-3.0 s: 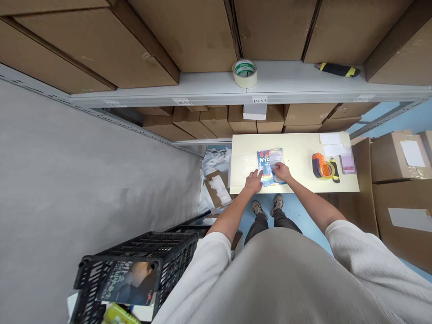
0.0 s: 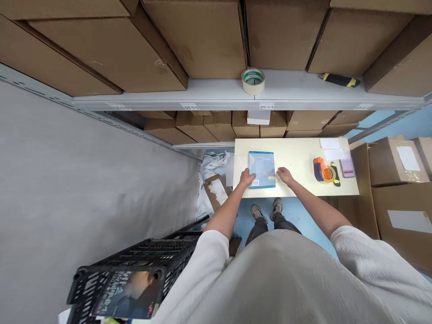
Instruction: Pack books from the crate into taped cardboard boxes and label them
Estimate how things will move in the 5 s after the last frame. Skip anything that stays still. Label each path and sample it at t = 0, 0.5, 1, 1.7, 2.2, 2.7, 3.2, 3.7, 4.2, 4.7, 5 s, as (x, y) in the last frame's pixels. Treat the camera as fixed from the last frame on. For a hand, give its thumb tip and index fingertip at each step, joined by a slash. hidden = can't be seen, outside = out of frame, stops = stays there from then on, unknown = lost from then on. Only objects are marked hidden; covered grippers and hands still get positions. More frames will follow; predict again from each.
blue plastic-wrapped book: (262, 169) (263, 170) (273, 169) (279, 165) (266, 164) (257, 169) (256, 168) (256, 169) (254, 165) (250, 154) (248, 155)
left hand: (255, 176)/(252, 171) (253, 178)/(249, 170) (265, 178)/(262, 169) (272, 173)/(274, 167) (265, 170)/(265, 166) (246, 177)/(247, 171) (248, 183)/(249, 174) (244, 187)/(248, 176) (244, 185)/(249, 174) (239, 174)/(242, 162) (238, 174)/(242, 163)
right hand: (277, 172)/(276, 169) (274, 173)/(275, 170) (283, 170)/(284, 171) (289, 165)/(290, 165) (267, 161)/(268, 164) (270, 172)/(270, 171) (267, 176)/(267, 173) (268, 178)/(269, 175) (266, 173)/(267, 170) (260, 163)/(260, 159) (260, 162)/(260, 158)

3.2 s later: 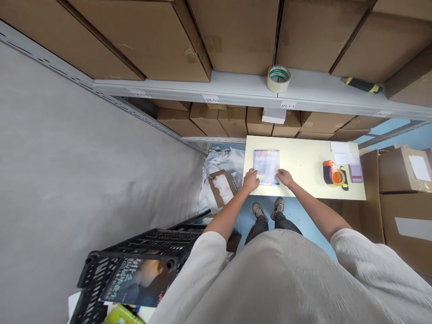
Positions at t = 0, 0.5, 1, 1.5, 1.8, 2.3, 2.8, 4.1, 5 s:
blue plastic-wrapped book: (267, 167) (267, 168) (265, 163) (261, 152) (259, 153) (259, 153) (263, 155) stops
left hand: (258, 180)/(259, 172) (254, 184)/(258, 173) (254, 182)/(260, 171) (250, 171)/(253, 159) (249, 170)/(252, 160) (250, 172)/(254, 162) (262, 177)/(262, 168) (289, 184)/(289, 180) (248, 242)/(246, 235)
right hand: (278, 175)/(277, 171) (278, 177)/(279, 174) (276, 172)/(277, 169) (271, 162)/(271, 157) (270, 161)/(270, 157) (275, 162)/(274, 159) (287, 178)/(285, 175) (322, 171)/(317, 169) (267, 213)/(264, 211)

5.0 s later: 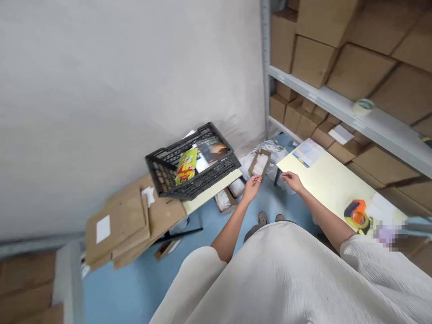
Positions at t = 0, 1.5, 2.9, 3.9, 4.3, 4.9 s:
cardboard box with torn white label: (159, 205) (159, 205) (161, 206) (146, 209) (124, 193) (155, 176)
left hand: (260, 179)/(261, 176) (134, 252)/(136, 246) (147, 243)/(144, 228) (142, 243)/(141, 229) (143, 242)/(146, 226) (111, 202)/(110, 192)
right hand: (283, 177)/(282, 176) (145, 235)/(151, 232) (168, 226)/(173, 218) (155, 221)/(162, 215) (124, 212)/(137, 202) (168, 210)/(188, 198)

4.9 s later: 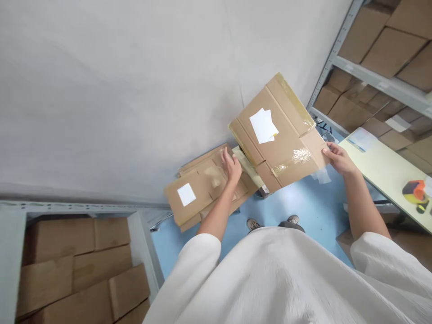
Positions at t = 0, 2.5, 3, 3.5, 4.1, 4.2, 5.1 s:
cardboard box with torn white label: (278, 133) (371, 149) (372, 147) (373, 145) (406, 131) (413, 129) (420, 133)
left hand: (233, 155)/(227, 147) (352, 139)/(350, 135) unknown

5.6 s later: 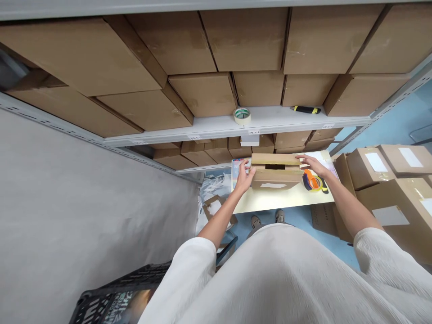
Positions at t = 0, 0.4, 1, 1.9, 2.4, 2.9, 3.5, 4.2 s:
orange and blue tape dispenser: (311, 181) (311, 181) (311, 181) (311, 181) (311, 181) (309, 178) (308, 180) (302, 155)
left hand: (254, 167)/(249, 160) (256, 162)/(252, 156) (259, 164)/(256, 158) (260, 168)/(256, 164) (262, 171)/(259, 163) (277, 176)/(279, 173) stops
right hand: (301, 159)/(296, 158) (295, 164)/(294, 158) (300, 162)/(299, 156) (298, 168)/(296, 160) (296, 170)/(295, 162) (308, 168)/(306, 166) (305, 185)/(309, 185) (312, 157)/(307, 155)

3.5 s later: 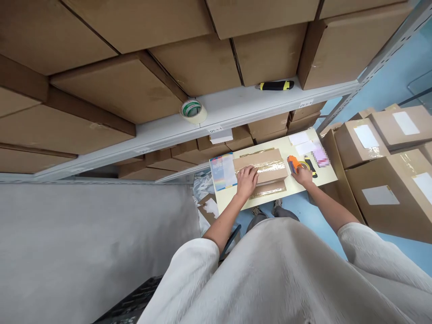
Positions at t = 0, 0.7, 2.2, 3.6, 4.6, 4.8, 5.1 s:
orange and blue tape dispenser: (296, 167) (273, 153) (257, 167) (255, 168) stops
left hand: (257, 174)/(259, 169) (257, 174)/(260, 169) (244, 167)/(244, 171) (226, 173)/(228, 175) (236, 174)/(236, 173) (236, 171)/(236, 162) (253, 179)/(243, 159)
right hand: (292, 174)/(296, 172) (289, 152)/(285, 148) (274, 169)/(270, 160) (276, 168)/(274, 160) (273, 168)/(273, 159) stops

